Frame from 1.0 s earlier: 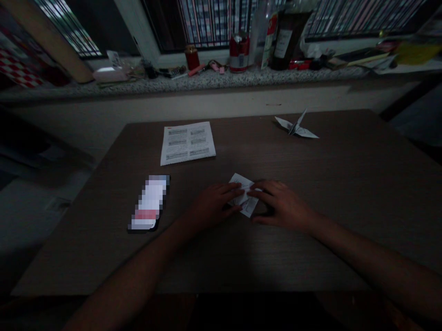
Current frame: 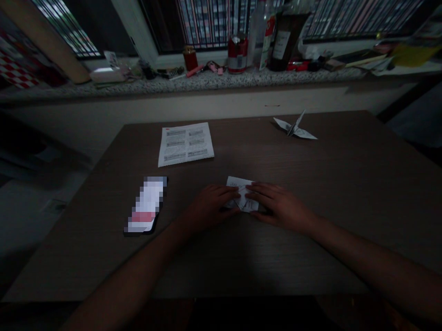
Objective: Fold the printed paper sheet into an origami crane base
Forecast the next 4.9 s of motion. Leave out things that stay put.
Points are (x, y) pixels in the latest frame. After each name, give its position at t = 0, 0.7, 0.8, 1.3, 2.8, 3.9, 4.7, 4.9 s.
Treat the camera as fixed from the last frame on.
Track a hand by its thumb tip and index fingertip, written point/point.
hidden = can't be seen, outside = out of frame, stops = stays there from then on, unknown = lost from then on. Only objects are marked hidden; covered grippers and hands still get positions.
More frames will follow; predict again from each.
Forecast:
left hand: (237, 211)/(240, 198) (234, 204)/(240, 193) (233, 201)/(239, 191) (231, 186)/(230, 173) (243, 212)/(247, 193) (240, 227)/(247, 216) (244, 225)/(253, 212) (246, 221)/(255, 202)
right hand: (253, 213)/(246, 198) (264, 200)/(251, 194) (266, 197)/(253, 192) (262, 188)/(258, 184) (267, 190)/(256, 186) (255, 183)/(254, 185) (250, 179)/(251, 181) (248, 179)/(250, 180)

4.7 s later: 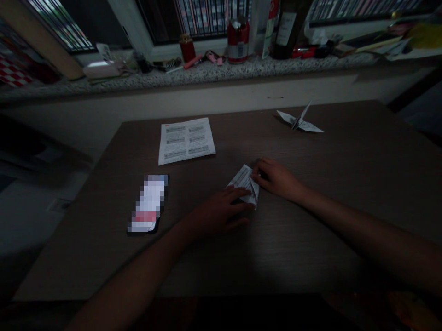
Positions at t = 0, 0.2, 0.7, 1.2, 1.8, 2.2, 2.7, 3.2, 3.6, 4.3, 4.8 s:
left hand: (248, 223)/(257, 209) (250, 220)/(259, 199) (249, 219)/(257, 200) (251, 218)/(257, 200) (247, 219)/(258, 203) (246, 227)/(260, 211) (247, 220)/(259, 204) (247, 223)/(259, 208) (248, 225)/(259, 203) (248, 226)/(260, 208) (246, 228)/(258, 212)
right hand: (253, 176)/(254, 177) (251, 175)/(254, 177) (251, 174)/(253, 176) (250, 175)/(253, 177) (258, 191)/(250, 184) (256, 192)/(250, 183) (255, 193)/(251, 184) (260, 190)/(249, 186) stops

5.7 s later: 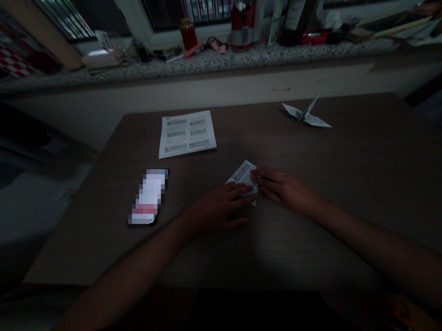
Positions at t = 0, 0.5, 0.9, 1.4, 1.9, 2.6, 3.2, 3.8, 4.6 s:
left hand: (248, 223)/(259, 199) (248, 224)/(259, 202) (249, 224)/(259, 202) (248, 224)/(260, 203) (245, 226)/(258, 209) (246, 230)/(259, 208) (246, 228)/(261, 208) (247, 221)/(258, 195) (233, 198)/(241, 184)
right hand: (261, 190)/(249, 180) (263, 196)/(250, 179) (269, 211)/(253, 187) (270, 193)/(256, 174) (268, 190)/(257, 169) (259, 194)/(248, 171) (259, 202)/(248, 175) (259, 194)/(249, 174) (256, 193)/(248, 176)

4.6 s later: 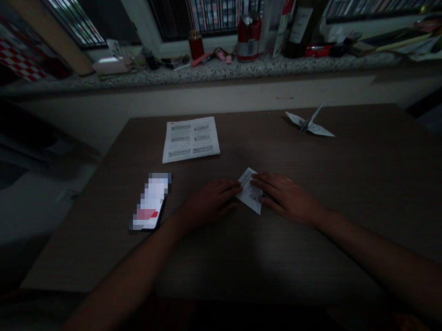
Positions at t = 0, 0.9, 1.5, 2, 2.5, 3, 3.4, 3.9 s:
left hand: (236, 205)/(245, 191) (237, 196)/(238, 196) (230, 198)/(237, 190) (237, 192)/(238, 190) (245, 185)/(244, 181) (248, 184)/(246, 182) (248, 184)/(246, 181) (247, 214)/(253, 199)
right hand: (260, 200)/(251, 183) (262, 205)/(249, 188) (262, 205)/(249, 188) (262, 206)/(250, 189) (262, 206)/(251, 194) (261, 206)/(252, 194) (264, 210)/(252, 201) (265, 210)/(252, 200)

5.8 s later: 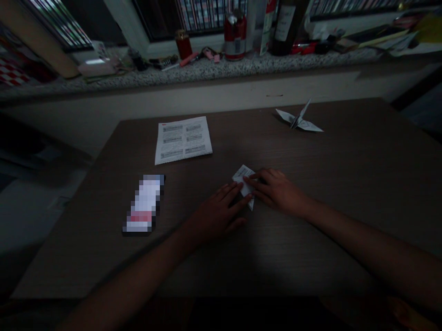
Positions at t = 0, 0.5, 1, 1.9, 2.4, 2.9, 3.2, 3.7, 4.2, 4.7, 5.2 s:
left hand: (245, 221)/(253, 197) (243, 226)/(254, 206) (241, 232)/(253, 209) (237, 212)/(245, 191) (231, 197)/(236, 179) (243, 217)/(251, 197) (244, 223)/(255, 203) (244, 227)/(255, 207) (241, 226)/(253, 209) (238, 228)/(249, 208) (238, 229)/(251, 207)
right hand: (253, 194)/(243, 181) (253, 194)/(242, 180) (253, 193)/(243, 180) (250, 206)/(243, 179) (250, 206)/(244, 179) (251, 207)/(243, 179) (253, 206)/(244, 179) (255, 203)/(244, 176) (257, 205)/(241, 182) (250, 213)/(234, 190) (247, 200)/(234, 179)

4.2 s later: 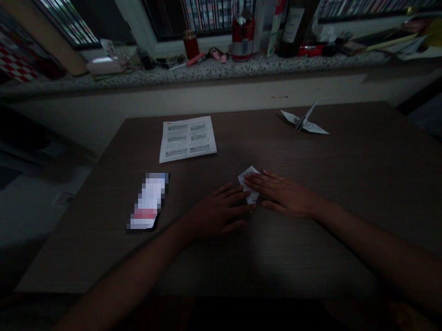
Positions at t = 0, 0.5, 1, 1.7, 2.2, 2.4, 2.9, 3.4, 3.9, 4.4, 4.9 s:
small folded printed paper: (250, 184) (251, 183) (251, 184) (252, 183) (253, 184) (252, 184) (256, 183) (256, 184) (253, 183) (259, 180) (255, 183)
left hand: (244, 226)/(257, 209) (242, 228)/(253, 208) (242, 229)/(255, 207) (249, 228)/(259, 206) (244, 183)/(242, 170) (245, 183)/(245, 170) (248, 179)/(246, 172) (250, 180)/(246, 172) (253, 179)/(250, 170) (249, 176)/(247, 168) (253, 181)/(248, 176)
right hand: (260, 205)/(246, 182) (254, 213)/(238, 190) (250, 200)/(238, 179) (259, 186)/(256, 173) (258, 186)/(257, 170) (258, 185)/(258, 172) (260, 182)/(262, 169) (260, 180)/(264, 169) (259, 187)/(256, 178) (262, 179)/(260, 181) (262, 180)/(259, 179)

